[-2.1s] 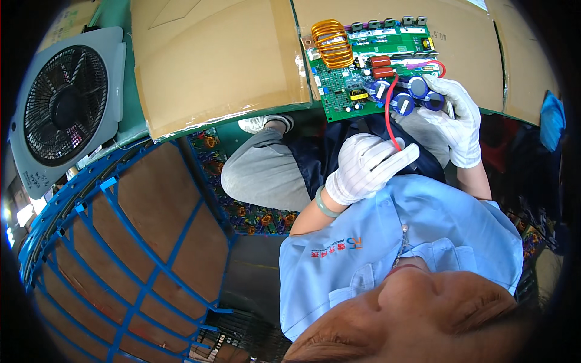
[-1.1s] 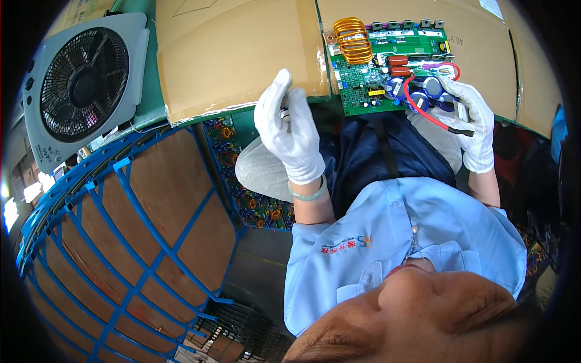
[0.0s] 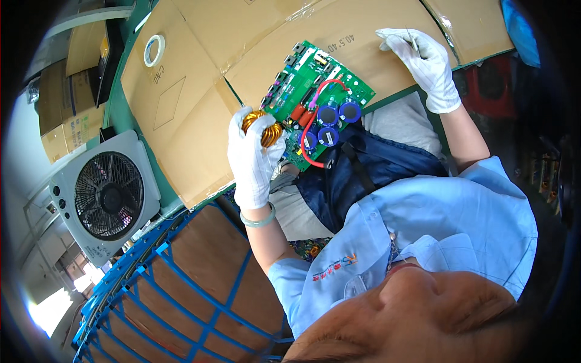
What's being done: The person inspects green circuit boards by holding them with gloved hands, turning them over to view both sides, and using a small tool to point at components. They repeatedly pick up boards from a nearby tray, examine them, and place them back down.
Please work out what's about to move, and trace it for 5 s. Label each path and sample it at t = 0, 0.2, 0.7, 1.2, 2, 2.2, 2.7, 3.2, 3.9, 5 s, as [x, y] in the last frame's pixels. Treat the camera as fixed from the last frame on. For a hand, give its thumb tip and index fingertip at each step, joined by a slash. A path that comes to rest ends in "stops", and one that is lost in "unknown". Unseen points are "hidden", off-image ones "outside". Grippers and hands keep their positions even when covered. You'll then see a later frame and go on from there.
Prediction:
green circuit board with copper coil: [313, 107] [307, 109] [299, 95] [292, 92] [244, 95] [246, 95] [245, 96] [249, 96] [256, 95] [260, 99]
small thin metal tool: [414, 43] [412, 43] [415, 40] [408, 37] [415, 31] [414, 33] [413, 32] [413, 29] [408, 33] [403, 38]
left hand: [284, 139]/[271, 121] [285, 140]/[266, 127] [319, 125]/[296, 119] [299, 126]/[281, 123] [268, 115]/[250, 103] [273, 117]/[254, 107] [246, 127]/[241, 104] [233, 136]/[237, 107] [244, 130]/[243, 107] [248, 126]/[247, 108]
right hand: [392, 43]/[385, 34] [392, 42]/[383, 33] [393, 43]/[385, 32] [388, 39]/[382, 31] [396, 33]/[390, 24] [394, 33]/[391, 26] [394, 31]/[390, 23] [395, 30]/[392, 20] [390, 34]/[389, 26] [387, 39]/[385, 30]

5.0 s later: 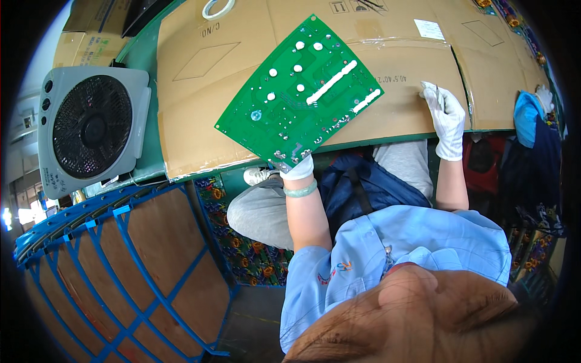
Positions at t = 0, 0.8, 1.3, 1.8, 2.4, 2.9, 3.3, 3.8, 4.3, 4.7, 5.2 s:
green circuit board with copper coil: [299, 96] [302, 99] [284, 104] [214, 242] [269, 211] [274, 214] [275, 212] [275, 214] [274, 215] [275, 214] [263, 226]
left hand: [277, 115]/[281, 99] [280, 116]/[284, 103] [271, 127]/[271, 112] [219, 242]/[215, 241] [278, 195]/[271, 200] [279, 195]/[272, 202] [280, 194]/[272, 202] [280, 195]/[271, 203] [281, 196]/[272, 204] [282, 194]/[272, 204] [265, 206]/[261, 204]
right hand: [427, 92]/[427, 85] [426, 93]/[427, 87] [429, 86]/[426, 77] [428, 66]/[428, 60] [457, 55]/[464, 52] [460, 59]/[468, 54] [463, 54]/[469, 52] [467, 53]/[475, 53] [452, 57]/[463, 60] [457, 55]/[464, 48] [434, 73]/[434, 63]

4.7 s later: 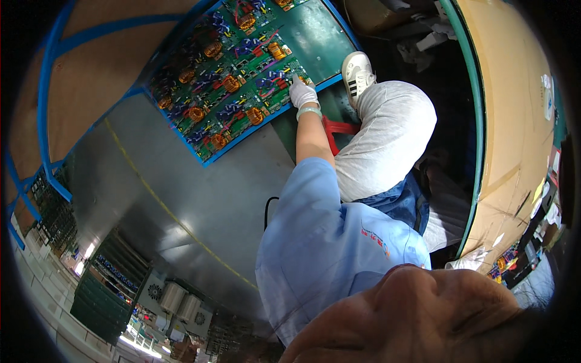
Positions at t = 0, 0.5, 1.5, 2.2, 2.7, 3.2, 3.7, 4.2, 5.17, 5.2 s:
green circuit board with copper coil: hidden hidden [507, 253] [505, 251] [505, 238] [497, 222] [493, 223] [488, 224] [480, 226] [480, 227]
left hand: [313, 86]/[293, 76] [312, 79]/[309, 72] [492, 146]/[492, 133] [481, 143]/[483, 134] [493, 169]/[495, 161] [496, 179]/[498, 172] [471, 236]/[487, 238] [484, 216]/[490, 213] [472, 248]/[484, 242] [479, 244]/[490, 237]
right hand: [480, 247]/[483, 250] [474, 235]/[478, 233] [497, 257]/[500, 260] [499, 248]/[501, 255] [485, 249]/[496, 252] [474, 227]/[492, 233] [505, 221]/[512, 214] [505, 221]/[510, 208] [461, 249]/[480, 247] [461, 247]/[481, 245]

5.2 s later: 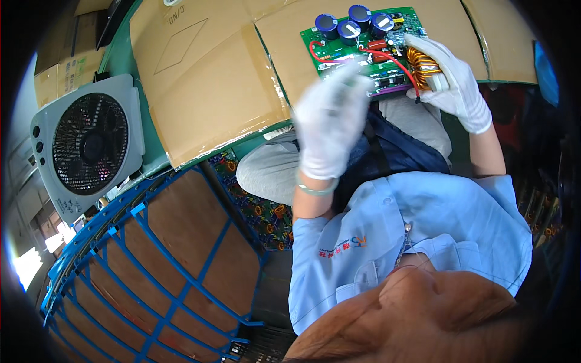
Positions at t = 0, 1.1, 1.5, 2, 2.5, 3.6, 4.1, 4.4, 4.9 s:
left hand: [370, 87]/[355, 64] [364, 46]/[338, 2] [304, 30]/[291, 6] [318, 52]/[302, 47] [320, 48]/[298, 47] [348, 65]/[311, 35] [348, 61]/[314, 34] [283, 46]/[275, 37] [297, 50]/[293, 42]
right hand: [416, 85]/[411, 40] [430, 67]/[408, 13] [425, 62]/[406, 11] [426, 67]/[406, 12] [427, 67]/[408, 13] [428, 64]/[409, 12] [426, 61]/[405, 12] [421, 57]/[403, 9] [419, 59]/[402, 9]

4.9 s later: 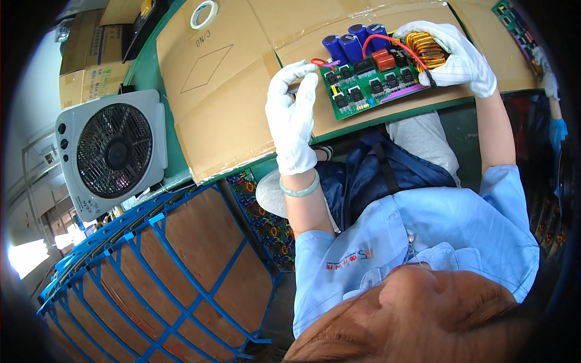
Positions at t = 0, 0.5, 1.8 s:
green circuit board with copper coil: [381, 72] hidden [395, 60]
left hand: [314, 78]/[310, 70] [314, 84]/[312, 73] [406, 80]/[377, 23]

